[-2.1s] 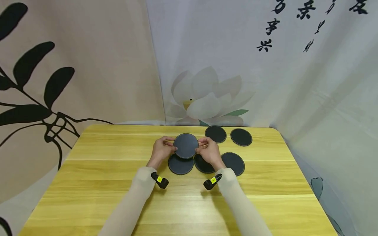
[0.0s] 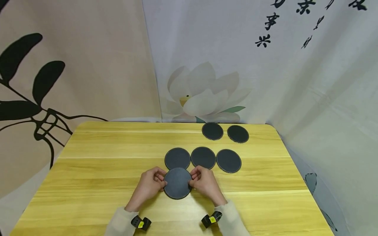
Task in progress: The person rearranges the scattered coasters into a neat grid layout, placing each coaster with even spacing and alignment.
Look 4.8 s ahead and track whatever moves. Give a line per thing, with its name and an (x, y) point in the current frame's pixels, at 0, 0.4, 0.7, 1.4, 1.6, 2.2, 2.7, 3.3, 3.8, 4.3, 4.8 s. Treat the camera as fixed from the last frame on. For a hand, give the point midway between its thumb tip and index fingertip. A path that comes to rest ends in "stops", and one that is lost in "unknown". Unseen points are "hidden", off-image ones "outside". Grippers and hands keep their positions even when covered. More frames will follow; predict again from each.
left hand: (163, 179) (163, 183) (162, 184) (162, 183) (162, 183) (163, 178) (165, 162) (175, 142) (182, 134) (191, 130) (199, 128)
right hand: (187, 179) (186, 183) (186, 184) (185, 184) (185, 183) (186, 179) (194, 164) (208, 146) (217, 137) (220, 132) (219, 130)

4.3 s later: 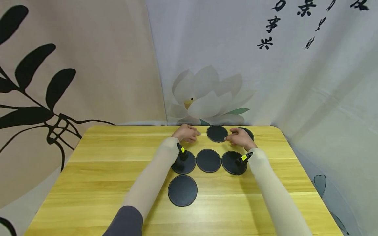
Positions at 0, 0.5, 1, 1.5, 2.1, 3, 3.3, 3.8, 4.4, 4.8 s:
round black coaster: (217, 134) (217, 134) (217, 134) (217, 135) (217, 134) (218, 135) (218, 138) (215, 143) (212, 154) (211, 163)
left hand: (196, 132) (203, 130) (206, 130) (205, 130) (204, 131) (204, 132) (204, 134) (202, 139) (198, 149) (197, 158)
right hand: (224, 134) (224, 132) (224, 135) (224, 135) (222, 132) (223, 134) (223, 136) (222, 142) (218, 151) (218, 160)

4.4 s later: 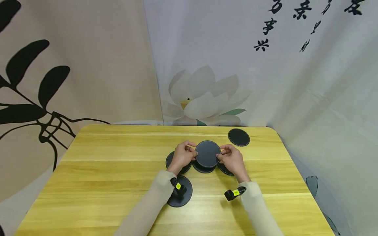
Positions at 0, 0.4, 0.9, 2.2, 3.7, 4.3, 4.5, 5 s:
round black coaster: (208, 154) (207, 163) (204, 172) (208, 186) stops
left hand: (194, 149) (193, 158) (190, 168) (193, 181) (196, 169) (211, 145) (215, 141) (220, 138)
right hand: (214, 151) (214, 160) (212, 169) (216, 184) (218, 169) (234, 146) (237, 143) (243, 137)

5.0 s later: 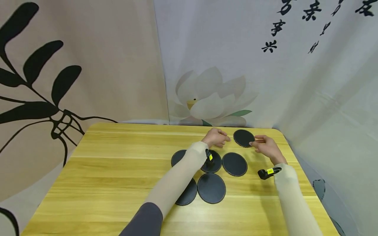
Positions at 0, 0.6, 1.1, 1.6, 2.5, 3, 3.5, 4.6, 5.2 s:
round black coaster: (244, 138) (244, 138) (244, 139) (241, 140) (240, 141) (238, 140) (237, 140) (238, 154) (238, 166)
left hand: (226, 138) (230, 137) (230, 138) (229, 138) (225, 139) (224, 138) (223, 137) (224, 150) (222, 162)
right hand: (249, 138) (251, 135) (249, 138) (245, 141) (245, 140) (244, 139) (244, 139) (245, 153) (245, 164)

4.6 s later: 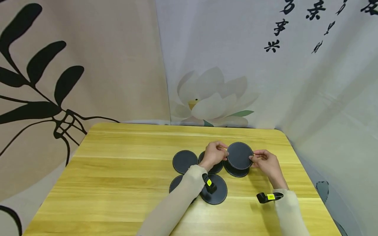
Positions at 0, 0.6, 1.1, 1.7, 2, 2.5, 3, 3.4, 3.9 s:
round black coaster: (240, 155) (240, 168) (241, 179) (243, 188) (243, 190) stops
left hand: (225, 151) (224, 163) (224, 173) (225, 183) (224, 188) (221, 187) (220, 187) (223, 186) (226, 172)
right hand: (247, 154) (247, 165) (248, 176) (249, 184) (250, 186) (250, 190) (248, 189) (248, 188) (245, 173)

